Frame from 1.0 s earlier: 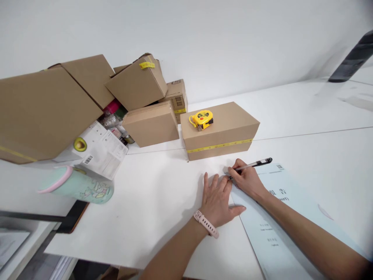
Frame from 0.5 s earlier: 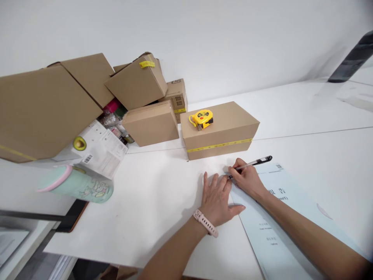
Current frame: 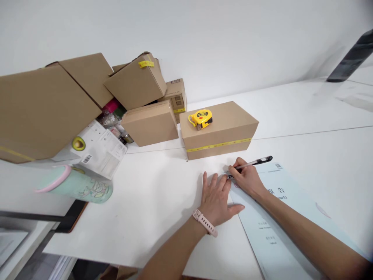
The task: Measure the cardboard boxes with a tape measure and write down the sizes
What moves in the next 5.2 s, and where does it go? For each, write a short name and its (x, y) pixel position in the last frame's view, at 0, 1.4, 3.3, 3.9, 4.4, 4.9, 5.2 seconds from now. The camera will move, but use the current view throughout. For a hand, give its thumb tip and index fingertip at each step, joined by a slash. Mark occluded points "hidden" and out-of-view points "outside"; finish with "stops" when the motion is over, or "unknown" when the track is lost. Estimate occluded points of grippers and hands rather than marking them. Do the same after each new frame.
black and clear pen: (251, 165) (259, 172) (364, 196) stops
flat cardboard box with yellow tape: (219, 130) (219, 130) (217, 132) (183, 211) (196, 202) (236, 205) (241, 209)
yellow tape measure: (202, 119) (202, 119) (202, 119) (202, 119) (202, 119) (202, 119) (209, 204)
left hand: (247, 208)/(234, 181) (247, 208)/(234, 181) (180, 126)/(185, 125) (120, 228)/(133, 203) (144, 222)/(144, 195) (190, 246)/(162, 198) (228, 246)/(216, 184)
right hand: (229, 168)/(235, 171) (242, 159)/(239, 159) (257, 116)/(250, 114) (267, 276)/(252, 203) (267, 260)/(263, 208) outside/(332, 216) (354, 260)/(310, 224)

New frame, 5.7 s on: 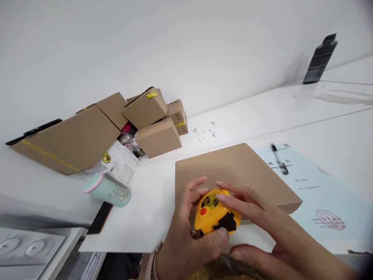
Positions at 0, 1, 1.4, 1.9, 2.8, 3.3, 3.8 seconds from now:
yellow tape measure: (216, 213) (227, 259) (174, 208) (156, 188) (156, 185) (157, 185) (155, 195)
left hand: (226, 232)/(205, 181) (222, 252)/(228, 238) (168, 207)/(171, 193) (151, 179)/(156, 181) (152, 176)/(159, 181) (153, 175)/(159, 180) (160, 199)/(167, 186)
right hand: (234, 236)/(217, 200) (260, 245)/(245, 240) (305, 179)/(303, 197) (266, 154)/(273, 168) (255, 162)/(257, 171) (252, 161)/(260, 171) (252, 165)/(259, 168)

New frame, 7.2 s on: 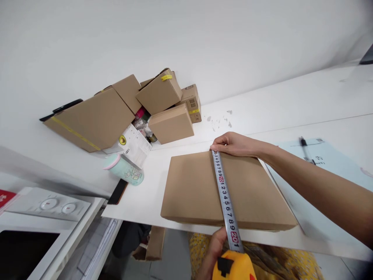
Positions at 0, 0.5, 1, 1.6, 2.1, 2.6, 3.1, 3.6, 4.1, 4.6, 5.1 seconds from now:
flat cardboard box with yellow tape: (221, 191) (221, 188) (206, 170) (209, 168) (212, 152) (213, 152) (212, 149) (212, 149) (213, 159) (203, 155) (205, 154)
yellow tape measure: (234, 267) (193, 246) (159, 229) (153, 201) (190, 199) (224, 209) (228, 210) (229, 208) (217, 231) (228, 237) (235, 241)
right hand: (209, 148)/(217, 157) (273, 249)/(236, 196) (233, 192)/(217, 169) (239, 146)/(234, 154) (218, 114)/(229, 125) (224, 120)/(203, 118) (221, 119)/(203, 121) (220, 120)/(204, 122) (211, 132)/(208, 123) (233, 157)/(218, 151) (252, 214)/(242, 202)

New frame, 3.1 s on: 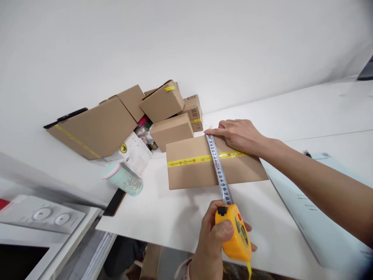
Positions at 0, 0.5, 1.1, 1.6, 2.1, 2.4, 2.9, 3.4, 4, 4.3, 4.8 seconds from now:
black and clear pen: (308, 155) (308, 155) (308, 155) (308, 155) (308, 155) (308, 155) (308, 155) (308, 155) (335, 166) (301, 164) (303, 163)
flat cardboard box with yellow tape: (214, 161) (215, 161) (215, 172) (204, 168) stops
yellow tape measure: (234, 233) (234, 230) (222, 259) (233, 265) (241, 269) (221, 236) (210, 216) stops
light blue paper report: (323, 204) (323, 204) (323, 204) (323, 204) (323, 204) (323, 204) (331, 218) (343, 262) (354, 269) (338, 239) (338, 239)
left hand: (229, 224)/(229, 208) (238, 232)/(232, 209) (214, 254)/(221, 233) unknown
right hand: (224, 132)/(206, 133) (223, 132)/(207, 133) (215, 145)/(211, 135) (237, 173)/(221, 165) (260, 241)/(249, 226) (290, 235)/(280, 215) (298, 175)/(293, 169) (300, 197)/(296, 194) (300, 175)/(289, 161) (270, 161)/(276, 170) (264, 166)/(266, 174)

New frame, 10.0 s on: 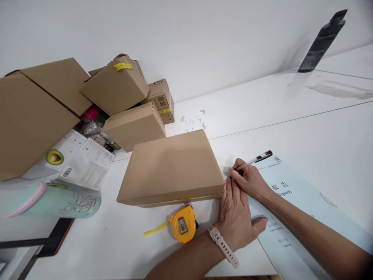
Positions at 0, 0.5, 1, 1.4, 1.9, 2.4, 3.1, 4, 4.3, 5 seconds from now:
black and clear pen: (251, 163) (251, 162) (251, 162) (252, 163) (252, 162) (253, 162) (242, 180) stops
yellow tape measure: (183, 224) (183, 224) (183, 224) (183, 224) (183, 224) (183, 224) (183, 224) (194, 238) (144, 203) (121, 161)
right hand: (230, 169)/(237, 174) (231, 168)/(236, 173) (231, 169)/(237, 173) (231, 168)/(236, 173) (232, 168)/(236, 172) (231, 167)/(236, 172) (255, 167)/(235, 155) (219, 253)/(219, 263) (238, 194)/(250, 221) (205, 146)/(212, 155)

